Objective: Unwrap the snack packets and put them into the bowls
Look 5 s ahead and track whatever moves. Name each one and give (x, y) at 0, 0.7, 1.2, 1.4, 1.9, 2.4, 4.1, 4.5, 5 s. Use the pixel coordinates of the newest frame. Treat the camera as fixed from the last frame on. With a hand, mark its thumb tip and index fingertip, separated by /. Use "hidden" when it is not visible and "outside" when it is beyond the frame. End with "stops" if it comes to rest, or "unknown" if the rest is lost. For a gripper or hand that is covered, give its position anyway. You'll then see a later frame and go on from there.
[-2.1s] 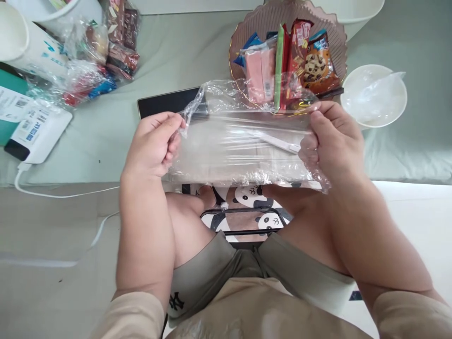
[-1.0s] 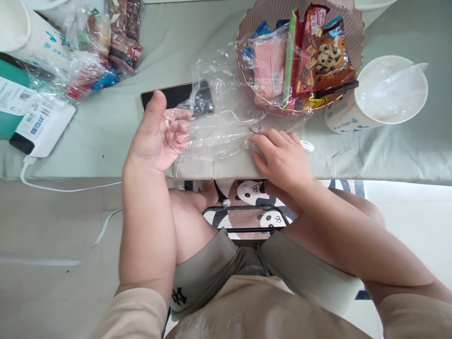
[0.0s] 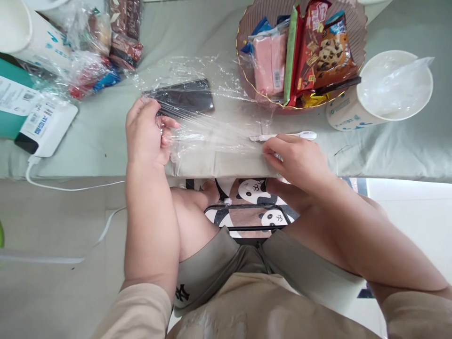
clear plastic wrap sheet: (205, 108) (241, 134) (261, 146) (260, 145) (255, 163) (249, 165) (252, 142) (254, 139) (247, 123)
left hand: (161, 105)/(154, 107) (195, 134)/(186, 130) (240, 146)/(240, 167) (239, 143)/(240, 171) (236, 144)/(241, 142) (246, 175)/(227, 179) (209, 118)/(211, 138) (224, 139)/(220, 140) (67, 82)/(158, 89)
right hand: (270, 152)/(265, 153) (299, 113)/(298, 119) (307, 121)/(305, 101) (297, 124)/(292, 108) (291, 120)/(289, 117) (261, 145)/(265, 136) (291, 123)/(311, 111) (302, 115)/(317, 107) (324, 104)/(329, 108)

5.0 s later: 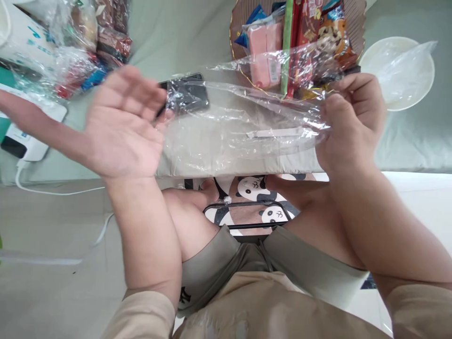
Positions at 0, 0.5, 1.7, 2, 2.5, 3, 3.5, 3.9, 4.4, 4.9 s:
clear plastic wrap sheet: (244, 118) (241, 119) (249, 138) (255, 162) (258, 150) (270, 169) (276, 161) (268, 148) (263, 141) (261, 171)
left hand: (40, 74)/(148, 83) (119, 82)/(139, 113) (149, 98)/(151, 128) (179, 162)/(193, 173) (188, 137)/(203, 166) (231, 197)/(223, 179) (226, 164)/(227, 166) (203, 148)/(204, 144) (202, 129)/(189, 123) (233, 159)/(223, 148)
right hand: (324, 95)/(329, 100) (355, 89)/(353, 87) (356, 83)/(346, 99) (321, 102)/(315, 112) (326, 85)/(333, 101) (302, 103)/(314, 113) (317, 98)/(331, 103) (316, 99)/(327, 104) (327, 90)/(338, 102) (268, 162)/(287, 139)

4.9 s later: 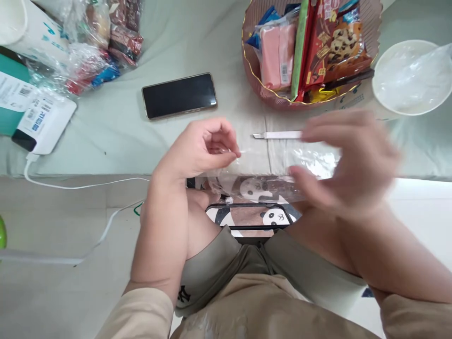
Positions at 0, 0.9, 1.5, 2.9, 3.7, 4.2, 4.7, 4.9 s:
clear plastic wrap sheet: (268, 172) (242, 169) (238, 168) (221, 129) (240, 149) (237, 124) (248, 103) (248, 116)
left hand: (240, 159)/(230, 147) (256, 165)/(250, 148) (256, 124)/(237, 140) (135, 62)/(141, 94) (165, 82)/(153, 99) (171, 117)/(103, 54) (184, 141)/(175, 130) (177, 143)/(167, 139)
right hand: (278, 163)/(297, 140) (256, 156)/(263, 161) (257, 155)/(263, 161) (290, 138)/(290, 127) (310, 146)/(298, 106) (318, 127)/(321, 99) unknown

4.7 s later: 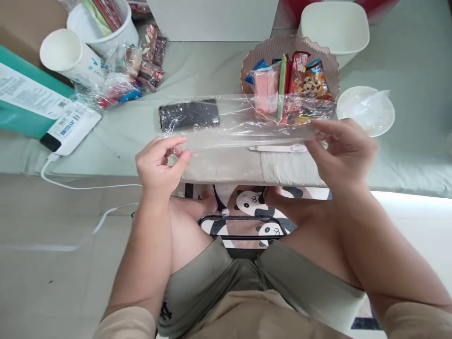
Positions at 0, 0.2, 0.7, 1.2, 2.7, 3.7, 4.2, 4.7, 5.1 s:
clear plastic wrap sheet: (244, 122) (243, 132) (246, 154) (227, 170) (269, 136) (261, 142) (267, 169) (248, 176) (244, 163)
left hand: (192, 149)/(186, 139) (188, 149)/(179, 147) (170, 108)/(172, 129) (198, 100)/(200, 131) (253, 153)/(251, 157) (246, 151)/(243, 141) (237, 155)/(240, 154) unknown

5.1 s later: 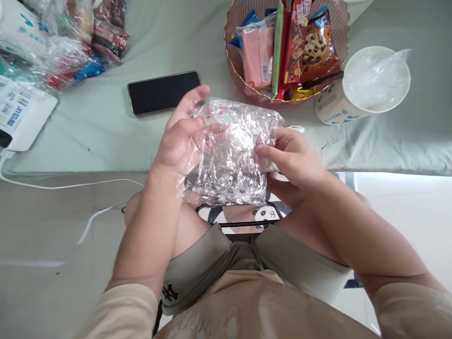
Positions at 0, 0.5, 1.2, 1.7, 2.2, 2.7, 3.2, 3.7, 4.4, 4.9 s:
clear plastic wrap sheet: (233, 151) (250, 127) (249, 123) (245, 140) (240, 163) (253, 140) (260, 145) (359, 94) (370, 72) (371, 76)
left hand: (213, 128)/(207, 92) (219, 122)/(205, 87) (224, 144)/(228, 116) (218, 120)/(215, 129) (242, 138)/(238, 127) (248, 146)/(248, 135) (252, 152)/(249, 124) (266, 148)/(265, 140) (258, 131)/(254, 132) (98, 81)/(106, 108)
right hand: (251, 145)/(259, 143) (271, 132)/(273, 106) (263, 146)/(256, 119) (263, 145)/(276, 145) unknown

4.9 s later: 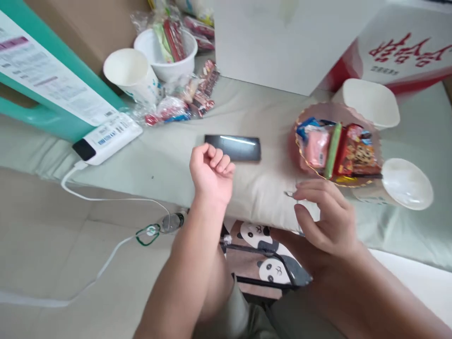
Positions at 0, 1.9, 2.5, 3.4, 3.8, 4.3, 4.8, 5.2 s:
white utility knife: (300, 199) (322, 199) (317, 213) (333, 203) (348, 209) stops
plastic-wrapped snack packet with green stripe: (186, 89) (260, 165) (268, 173) (257, 185) (277, 209) (278, 198) (282, 197) (270, 179)
left hand: (213, 140)/(210, 159) (292, 180)/(280, 165) (298, 196)/(290, 181) (286, 203)/(284, 161) (309, 227)/(311, 199) (310, 224)/(311, 186) (322, 212)/(313, 194) (306, 182)/(294, 170)
right hand: (296, 201)/(291, 198) (324, 205)/(323, 203) (305, 220)/(302, 236) (326, 209)/(325, 199) (321, 218)/(318, 223) (349, 202)/(342, 207) (317, 214)/(317, 209) (327, 236)/(326, 243)

